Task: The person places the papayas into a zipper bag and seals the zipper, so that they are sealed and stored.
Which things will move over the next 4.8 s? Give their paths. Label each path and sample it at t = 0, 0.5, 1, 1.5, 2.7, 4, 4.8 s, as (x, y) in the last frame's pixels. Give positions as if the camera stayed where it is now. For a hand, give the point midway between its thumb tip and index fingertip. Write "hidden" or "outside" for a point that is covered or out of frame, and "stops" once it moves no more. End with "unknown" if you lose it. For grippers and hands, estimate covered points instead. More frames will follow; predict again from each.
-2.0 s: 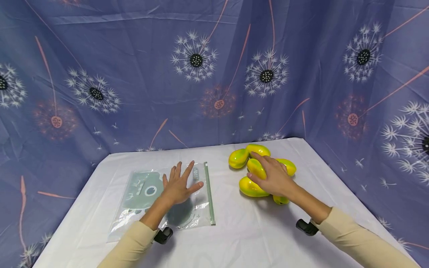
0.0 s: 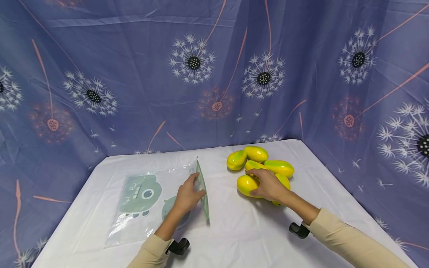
yellow-green papaya: (250, 187) (246, 184) (240, 179) (233, 175) (221, 167) (215, 179) (212, 180)
right hand: (249, 185) (246, 182) (239, 175) (233, 171) (225, 165) (218, 173) (218, 172)

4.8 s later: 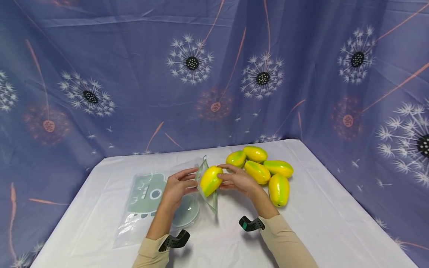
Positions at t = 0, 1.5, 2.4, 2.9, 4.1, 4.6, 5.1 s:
yellow-green papaya: (211, 181) (205, 189) (201, 194) (197, 196) (191, 198) stops
right hand: (217, 173) (213, 182) (215, 186) (211, 189) (235, 167) (264, 163) (279, 170)

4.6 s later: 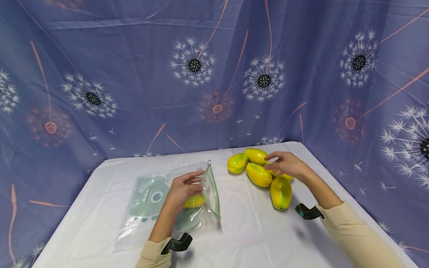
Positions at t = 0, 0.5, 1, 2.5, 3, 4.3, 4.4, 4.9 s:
yellow-green papaya: (281, 193) (281, 193) (281, 192) (284, 189) (279, 178) (231, 178) (230, 179) (221, 180)
right hand: (265, 165) (281, 173) (286, 179) (290, 180) (284, 168) (235, 171) (234, 171) (226, 174)

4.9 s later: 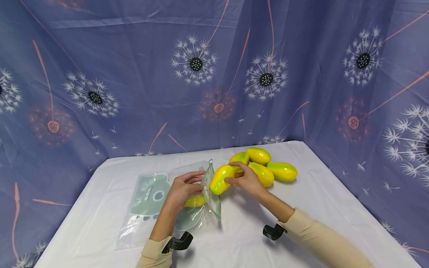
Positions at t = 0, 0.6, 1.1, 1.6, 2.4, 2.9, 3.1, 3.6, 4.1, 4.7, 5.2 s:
yellow-green papaya: (223, 179) (221, 181) (220, 184) (219, 185) (219, 187) (219, 189) (217, 189) (211, 193) (209, 195) (204, 199) (200, 201)
right hand: (227, 173) (226, 175) (224, 178) (223, 178) (224, 181) (225, 182) (224, 183) (219, 188) (218, 191) (218, 195) (216, 199)

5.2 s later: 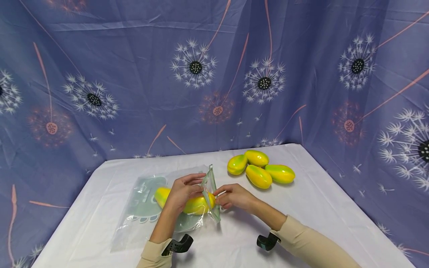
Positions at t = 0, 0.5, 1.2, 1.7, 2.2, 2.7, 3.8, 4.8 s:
yellow-green papaya: (199, 203) (198, 205) (189, 209) stops
yellow-green papaya: (259, 177) (259, 177) (259, 177) (259, 177) (258, 177) (258, 177) (256, 178) (232, 191)
right hand: (214, 201) (214, 199) (244, 173) (264, 170) (265, 173) (263, 175) (260, 178) (237, 188)

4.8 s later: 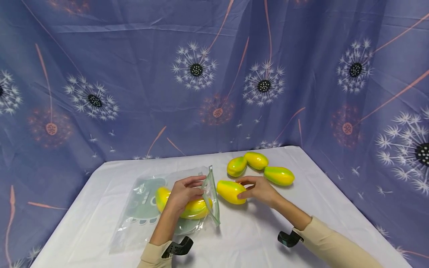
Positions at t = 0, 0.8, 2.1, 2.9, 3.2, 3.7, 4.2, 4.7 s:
yellow-green papaya: (232, 192) (227, 197) (223, 199) (216, 200) (215, 199) (215, 198) (214, 198) (217, 202)
right hand: (237, 190) (233, 194) (227, 195) (221, 196) (222, 195) stops

